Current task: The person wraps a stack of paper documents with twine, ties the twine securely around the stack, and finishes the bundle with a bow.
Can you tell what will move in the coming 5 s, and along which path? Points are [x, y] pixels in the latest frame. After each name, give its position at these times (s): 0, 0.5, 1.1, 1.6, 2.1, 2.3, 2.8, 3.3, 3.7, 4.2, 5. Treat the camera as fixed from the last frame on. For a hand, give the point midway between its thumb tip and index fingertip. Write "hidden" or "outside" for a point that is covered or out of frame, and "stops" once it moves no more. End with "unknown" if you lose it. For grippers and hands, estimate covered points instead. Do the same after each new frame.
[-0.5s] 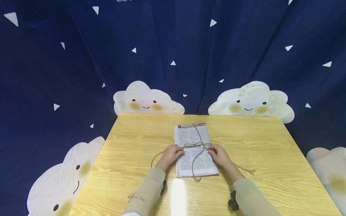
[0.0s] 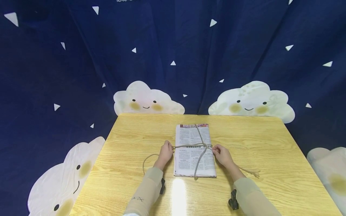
stack of folded newspapers: [194, 149] [195, 150] [201, 149] stops
left hand: [173, 145] [181, 149] [184, 147] [178, 145] [179, 146] [179, 147] [184, 149] [183, 150] [184, 147] [184, 149] [180, 149]
right hand: [214, 150] [215, 150] [220, 147] [222, 147] [223, 147] [222, 147] [220, 150] [218, 153] [217, 151] [219, 150] [222, 149]

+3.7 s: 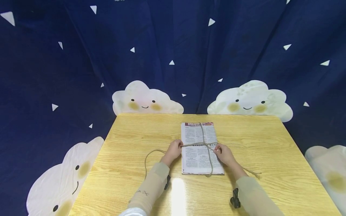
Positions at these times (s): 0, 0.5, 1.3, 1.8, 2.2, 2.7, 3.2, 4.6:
left hand: [183, 147] [183, 149] [179, 149] [183, 148] [183, 148] [183, 149] [183, 149] [170, 141]
right hand: [216, 150] [218, 149] [220, 148] [223, 145] [226, 141] [225, 139] [215, 143] [213, 143]

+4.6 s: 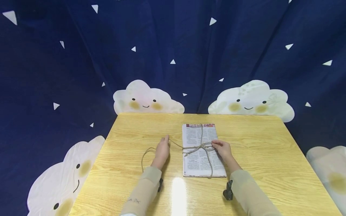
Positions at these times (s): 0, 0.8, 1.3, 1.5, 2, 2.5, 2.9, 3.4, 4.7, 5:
left hand: [171, 140] [180, 145] [155, 159] [154, 154] [167, 132] [192, 136] [195, 144] [194, 145] [200, 142] [200, 143]

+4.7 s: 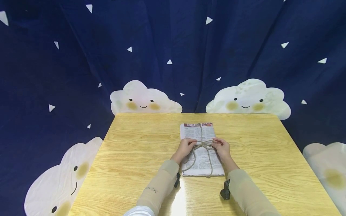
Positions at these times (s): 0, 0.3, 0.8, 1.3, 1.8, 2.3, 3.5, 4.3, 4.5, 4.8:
left hand: [198, 142] [198, 143] [199, 144] [198, 143] [186, 147] [190, 153] [187, 147] [189, 150] [186, 150] [178, 150]
right hand: [214, 141] [215, 141] [214, 142] [213, 140] [214, 143] [215, 144] [215, 144] [214, 144] [216, 143] [223, 143]

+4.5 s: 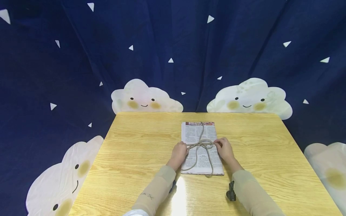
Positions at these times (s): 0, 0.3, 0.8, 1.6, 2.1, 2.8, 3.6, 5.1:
brown twine: [200, 144] [199, 143] [200, 144] [198, 145] [198, 145] [197, 146] [193, 143] [195, 144]
left hand: [186, 150] [179, 149] [170, 147] [161, 148] [172, 144] [191, 149] [186, 143] [178, 145]
right hand: [217, 143] [224, 142] [234, 143] [256, 149] [241, 141] [211, 144] [225, 140] [244, 141]

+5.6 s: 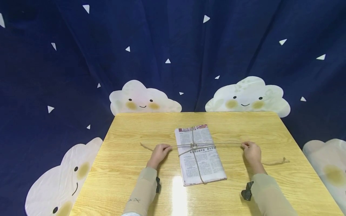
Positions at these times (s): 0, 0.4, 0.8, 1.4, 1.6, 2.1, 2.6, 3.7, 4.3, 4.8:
left hand: [173, 147] [173, 148] [181, 147] [196, 151] [197, 153] [199, 154] [198, 154] [189, 153] stops
right hand: [244, 144] [242, 146] [231, 144] [205, 144] [206, 146] [209, 147] [213, 148] [217, 147] [214, 147] [210, 150]

